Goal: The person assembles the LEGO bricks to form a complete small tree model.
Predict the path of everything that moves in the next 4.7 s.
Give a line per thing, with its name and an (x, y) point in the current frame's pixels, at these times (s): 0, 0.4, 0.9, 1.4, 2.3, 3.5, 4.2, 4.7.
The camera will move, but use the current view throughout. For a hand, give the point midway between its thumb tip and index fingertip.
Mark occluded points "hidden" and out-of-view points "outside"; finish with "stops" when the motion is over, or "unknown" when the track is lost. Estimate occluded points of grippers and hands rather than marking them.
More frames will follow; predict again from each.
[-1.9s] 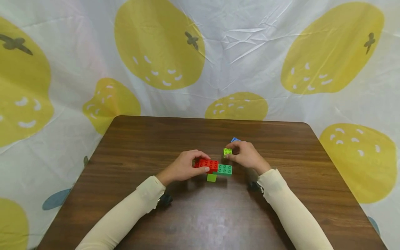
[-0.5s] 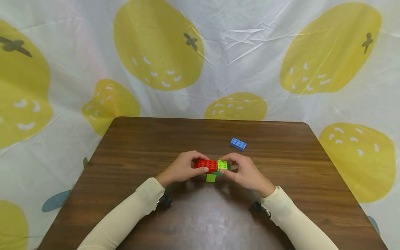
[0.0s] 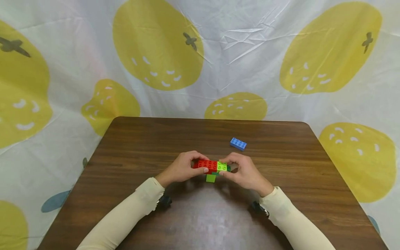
blue rectangular LEGO brick: (238, 144) (238, 144) (238, 144) (238, 144) (237, 143) (232, 143) (222, 149) (214, 157)
right hand: (220, 167) (221, 167) (222, 161) (228, 147) (236, 140) (233, 142) (223, 149) (216, 157)

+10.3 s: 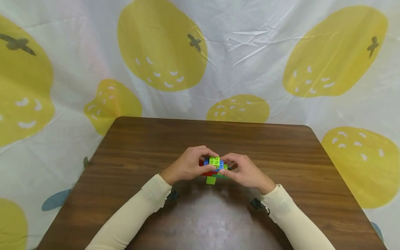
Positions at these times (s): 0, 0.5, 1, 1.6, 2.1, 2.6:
LEGO tree model with red and green branches: (212, 174) (212, 174) (212, 173) (213, 173) (212, 169) (212, 161)
lime green square LEGO brick: (225, 167) (225, 167) (224, 170) (224, 170) (222, 164) (222, 156)
blue rectangular LEGO brick: (214, 166) (214, 166) (213, 167) (213, 165) (212, 157) (213, 150)
lime green square LEGO brick: (214, 162) (214, 162) (214, 162) (214, 160) (212, 151) (213, 144)
left hand: (218, 161) (217, 160) (208, 163) (205, 164) (205, 161) (206, 155)
right hand: (220, 166) (220, 164) (222, 167) (224, 167) (222, 162) (221, 156)

